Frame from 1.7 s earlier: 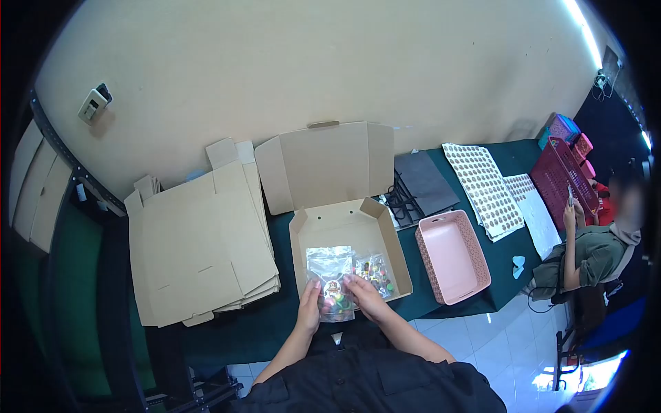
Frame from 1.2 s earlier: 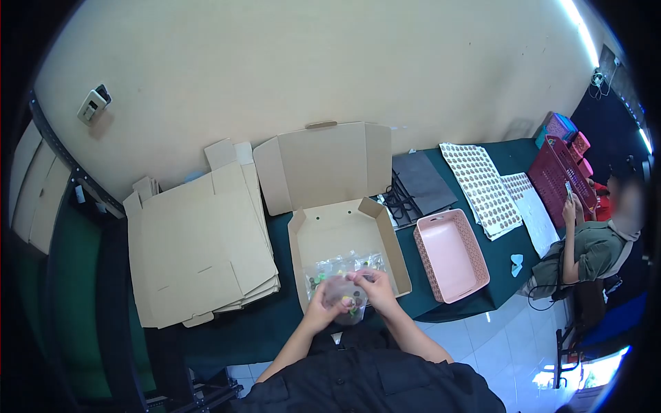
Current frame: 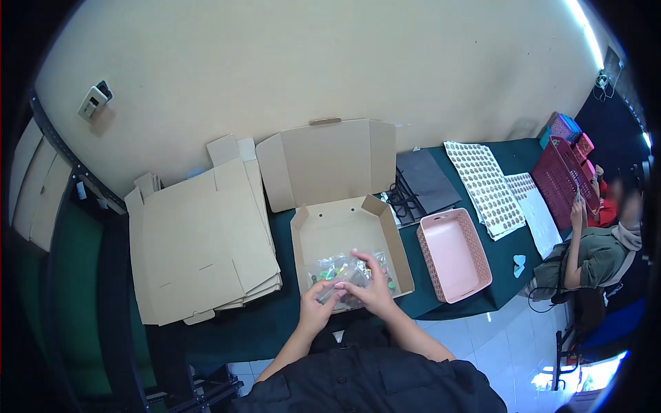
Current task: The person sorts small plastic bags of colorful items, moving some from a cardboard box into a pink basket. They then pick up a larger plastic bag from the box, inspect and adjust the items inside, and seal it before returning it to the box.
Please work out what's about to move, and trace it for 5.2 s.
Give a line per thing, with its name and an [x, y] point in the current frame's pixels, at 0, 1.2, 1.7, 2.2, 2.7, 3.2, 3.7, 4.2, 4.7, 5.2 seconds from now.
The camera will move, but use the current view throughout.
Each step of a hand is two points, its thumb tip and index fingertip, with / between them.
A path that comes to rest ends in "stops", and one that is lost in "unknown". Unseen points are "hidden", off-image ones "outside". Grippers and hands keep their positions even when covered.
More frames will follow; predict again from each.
clear zip bag of colorful items: [346, 286] [342, 292] [320, 292] [324, 296] [330, 312] [352, 303] [348, 303] [341, 289] [322, 289] [323, 287]
left hand: [342, 293]/[340, 285] [338, 307]/[335, 283] [321, 283]/[313, 264] [328, 293]/[326, 276] [337, 302]/[337, 294] [328, 297]/[326, 295] [333, 297]/[338, 290] [311, 275]/[313, 267] [321, 287]/[315, 276] [326, 285]/[322, 276]
right hand: [346, 275]/[353, 261] [371, 268]/[359, 267] [336, 307]/[331, 296] [339, 305]/[336, 299] [347, 294]/[342, 284] [358, 288]/[356, 287] [349, 294]/[347, 289] [365, 281]/[363, 274] [344, 302]/[342, 301] [343, 301]/[342, 292]

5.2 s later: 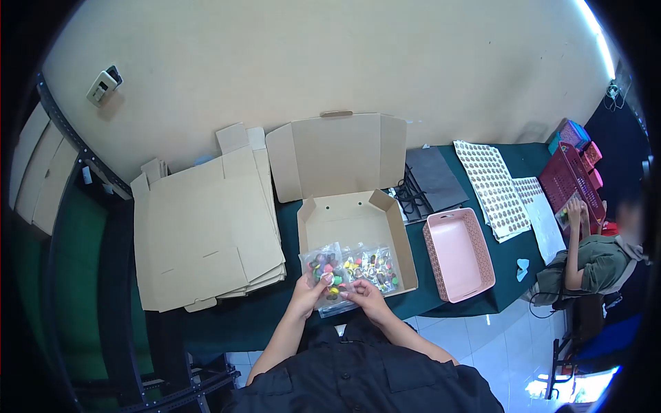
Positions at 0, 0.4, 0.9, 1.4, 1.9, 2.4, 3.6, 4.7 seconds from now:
clear zip bag of colorful items: [327, 279] [329, 277] [327, 277] [329, 277] [326, 275] [352, 276] [342, 281] [353, 299]
left hand: [330, 278]/[327, 268] [337, 282]/[332, 272] [335, 281]/[331, 277] [335, 280]/[331, 268] [336, 282]/[329, 265] [322, 283]/[323, 266] [345, 282]/[346, 288] [339, 282]/[341, 282]
right hand: [346, 294]/[346, 285] [345, 293]/[343, 292] [346, 291]/[344, 285] [350, 288]/[349, 286] [350, 287]/[349, 282] [381, 261]/[377, 263] [349, 282]/[345, 272] [362, 280]/[355, 281]

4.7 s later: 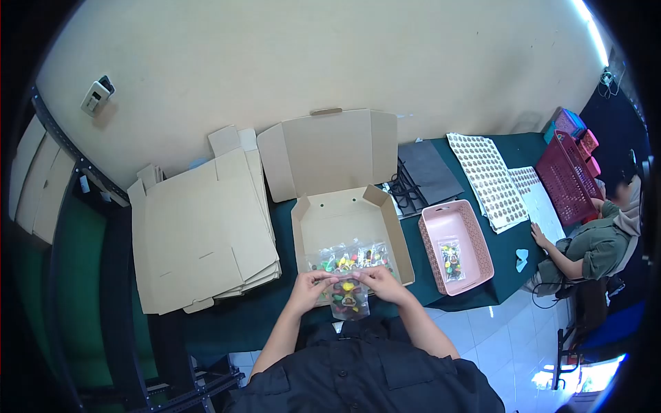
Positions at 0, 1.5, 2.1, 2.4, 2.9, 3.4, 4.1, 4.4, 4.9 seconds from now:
clear zip bag of colorful items: [348, 295] [356, 268] [347, 258] [327, 229] stops
left hand: [333, 278]/[335, 278] [343, 296]/[327, 255] [318, 267]/[304, 251] [332, 285]/[325, 272] [352, 289]/[344, 270] unknown
right hand: [356, 275]/[349, 277] [382, 249]/[372, 248] [361, 260]/[359, 261] [353, 222]/[361, 217] [355, 267]/[359, 246] [365, 273]/[361, 257] [363, 272]/[363, 263] [390, 263]/[388, 254] [452, 262]/[464, 253]

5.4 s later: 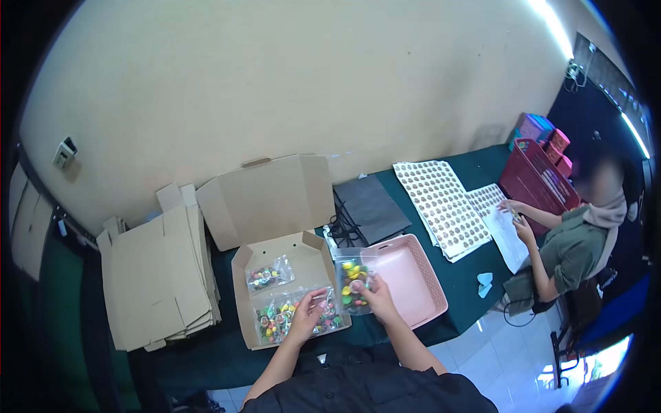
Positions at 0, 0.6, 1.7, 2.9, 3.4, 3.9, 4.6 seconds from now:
clear zip bag of colorful items: [355, 281] [325, 303] [325, 299] [326, 302] [321, 328] [313, 306] [319, 310]
left hand: [325, 304]/[325, 292] [319, 303]/[319, 295] [332, 314]/[316, 295] [332, 318]/[316, 298] [310, 305]/[311, 306] [307, 305]/[303, 285] [313, 300]/[315, 294]
right hand: [355, 284]/[358, 274] [332, 302]/[325, 295] [328, 296]/[324, 296] [330, 300]/[326, 298] [326, 307]/[320, 308] [321, 300]/[315, 286] [319, 295]/[316, 287]

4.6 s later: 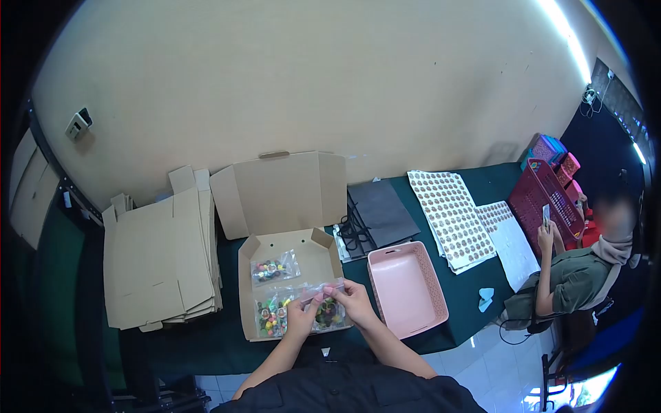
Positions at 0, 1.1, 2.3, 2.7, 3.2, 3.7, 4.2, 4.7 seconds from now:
clear zip bag of colorful items: [325, 307] [319, 299] [331, 298] [322, 295] [325, 297] [328, 297] [321, 298] [339, 301]
left hand: [321, 296]/[323, 291] [294, 283]/[305, 279] [330, 305]/[326, 292] [317, 298]/[320, 290] [332, 312]/[322, 296] [337, 313]/[327, 295] [306, 301]/[311, 296] [344, 326]/[330, 299]
right hand: [327, 292]/[325, 284] [332, 284]/[321, 286] [349, 275]/[336, 270] [333, 297]/[325, 290] [332, 296]/[327, 294] [337, 294]/[331, 292] [333, 294]/[323, 294] [344, 286]/[339, 286]

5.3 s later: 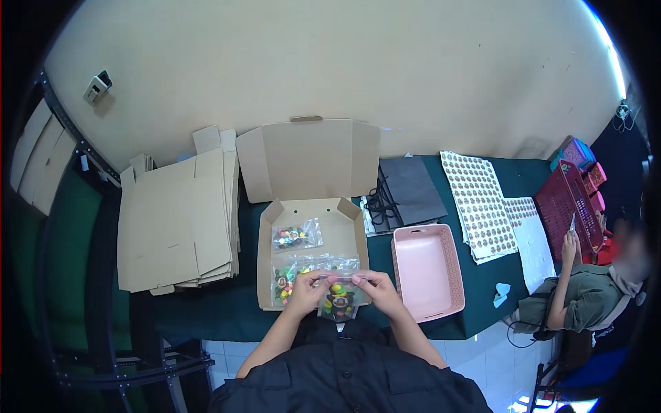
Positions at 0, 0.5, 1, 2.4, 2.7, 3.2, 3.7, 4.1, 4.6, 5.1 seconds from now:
clear zip bag of colorful items: [340, 295] [343, 277] [350, 284] [340, 279] [336, 280] [341, 274] [329, 277] [329, 280] [328, 283] [340, 292]
left hand: [334, 279]/[337, 278] [335, 277]/[336, 261] [347, 283]/[348, 275] [331, 280]/[325, 269] [315, 270]/[320, 274] [315, 269]/[320, 261] [328, 276]/[324, 266] [326, 275]/[320, 264] [333, 280]/[330, 273] [338, 285]/[342, 280]
right hand: [355, 280]/[349, 277] [354, 280]/[350, 262] [354, 277]/[357, 271] [366, 277]/[359, 274] [358, 282]/[354, 280] [357, 284]/[351, 284] [343, 291]/[340, 287] [338, 296]/[334, 290] [349, 287]/[348, 282] [345, 291]/[339, 281]

